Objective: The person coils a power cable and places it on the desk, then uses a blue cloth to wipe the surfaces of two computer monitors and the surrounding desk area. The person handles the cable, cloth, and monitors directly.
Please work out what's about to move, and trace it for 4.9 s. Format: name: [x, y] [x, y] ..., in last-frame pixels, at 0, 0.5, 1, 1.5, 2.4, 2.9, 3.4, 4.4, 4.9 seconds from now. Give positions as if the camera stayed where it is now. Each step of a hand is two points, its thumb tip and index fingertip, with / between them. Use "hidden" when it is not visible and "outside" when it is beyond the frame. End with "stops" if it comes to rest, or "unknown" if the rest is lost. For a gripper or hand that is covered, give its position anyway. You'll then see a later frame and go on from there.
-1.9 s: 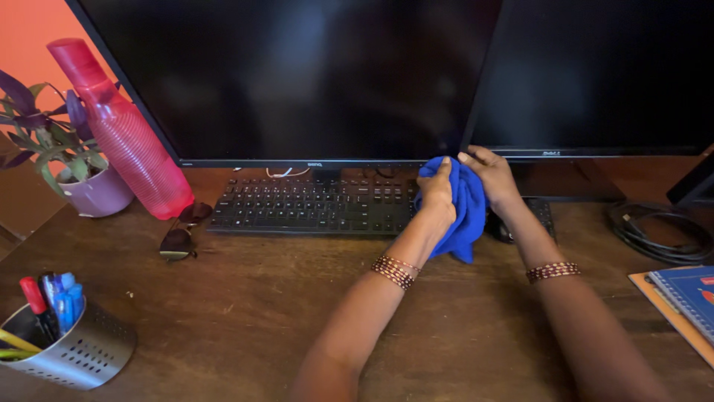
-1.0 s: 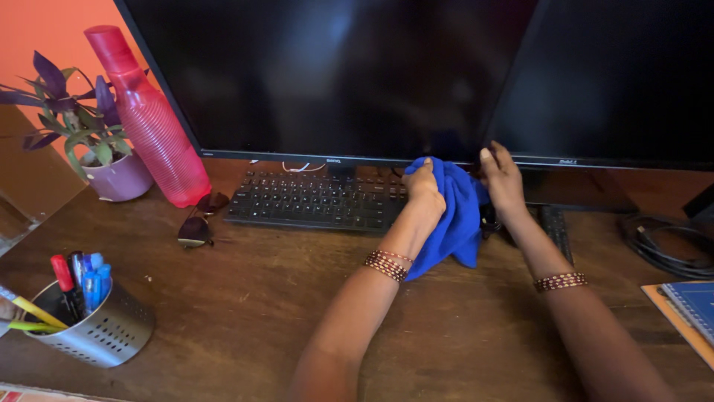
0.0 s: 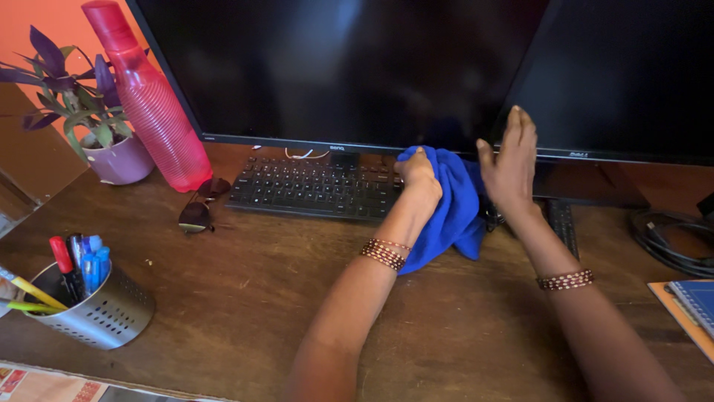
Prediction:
blue cloth: [451, 205] [442, 206] [427, 204] [408, 194] [385, 188] [373, 178] [348, 173] [279, 161] [277, 165]
left hand: [420, 149]/[409, 156] [408, 147]/[392, 159] [389, 146]/[388, 150] [367, 157]/[363, 157] [337, 154]/[335, 157] [327, 147]/[326, 151] [290, 155]/[287, 147] [227, 140]/[222, 142] [209, 125]/[202, 137]
right hand: [481, 141]/[518, 106] [458, 165]/[449, 143] [461, 167]/[448, 150] [461, 163]/[449, 149] [462, 164]/[449, 150] [458, 164]/[447, 149] [458, 165]/[445, 149] [453, 170]/[446, 147] [452, 172]/[446, 149]

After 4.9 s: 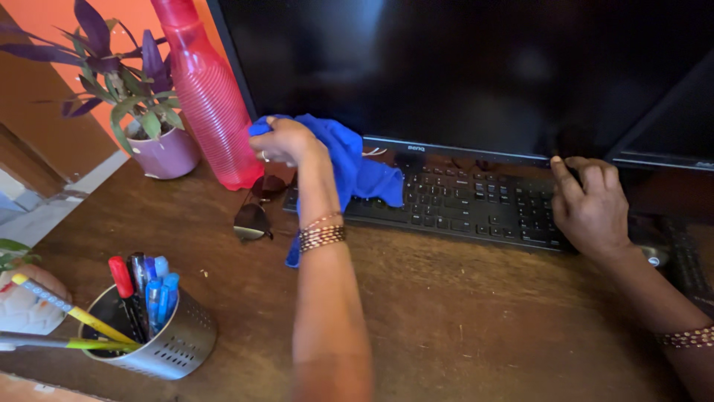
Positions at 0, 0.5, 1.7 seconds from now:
blue cloth: [340, 165] [213, 78] [364, 124]
left hand: [272, 119]/[263, 132] outside [315, 49]/[311, 38]
right hand: [559, 188]/[557, 160] [562, 191]/[558, 161] [517, 210]/[529, 162]

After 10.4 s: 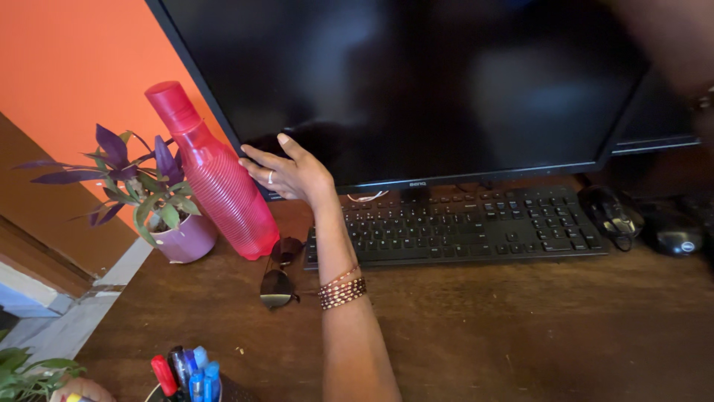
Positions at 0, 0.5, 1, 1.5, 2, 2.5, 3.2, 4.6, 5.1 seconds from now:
blue cloth: hidden hidden [277, 21] [309, 37] [327, 65] [405, 146] [610, 8] [357, 10] [519, 5]
left hand: [281, 135]/[240, 148] [282, 134]/[239, 147] [280, 139]/[241, 151] [270, 142]/[242, 150] [253, 148]/[239, 148] [257, 146]/[239, 152] [258, 142]/[238, 150] [260, 143]/[235, 150] [371, 86]/[323, 77]

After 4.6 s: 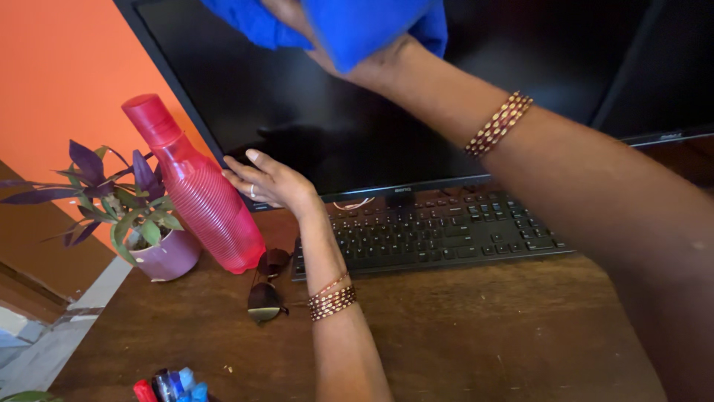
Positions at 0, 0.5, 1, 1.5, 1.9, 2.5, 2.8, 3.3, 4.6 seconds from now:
blue cloth: [346, 20] [504, 14] [681, 8] [600, 128] [594, 176] [623, 137] [623, 161] [593, 200] [625, 127]
left hand: [250, 152]/[224, 161] [363, 94]/[314, 86] [582, 226]/[563, 178] [552, 203]/[535, 184] [488, 174]/[491, 177] [489, 176]/[500, 172] [491, 175]/[497, 173] [490, 176]/[505, 175] [499, 175]/[513, 167]

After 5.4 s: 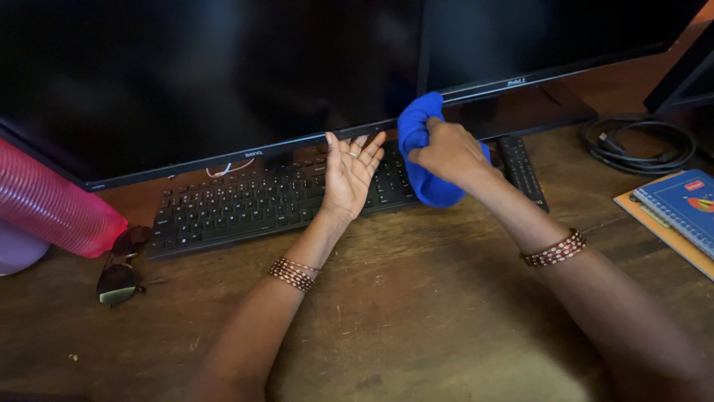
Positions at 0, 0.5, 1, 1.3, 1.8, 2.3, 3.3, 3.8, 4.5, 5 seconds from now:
blue cloth: [428, 145] [428, 95] [431, 144] [428, 135] [424, 86] [414, 125] [419, 131] [415, 107] [419, 136] [416, 88]
right hand: [411, 156]/[431, 131] [416, 123]/[440, 70] [417, 154]/[430, 132] [415, 142]/[431, 108] [423, 134]/[426, 78] [420, 162]/[403, 131] [427, 158]/[406, 132] [425, 139]/[409, 99] [430, 160]/[408, 135] [431, 131]/[416, 85]

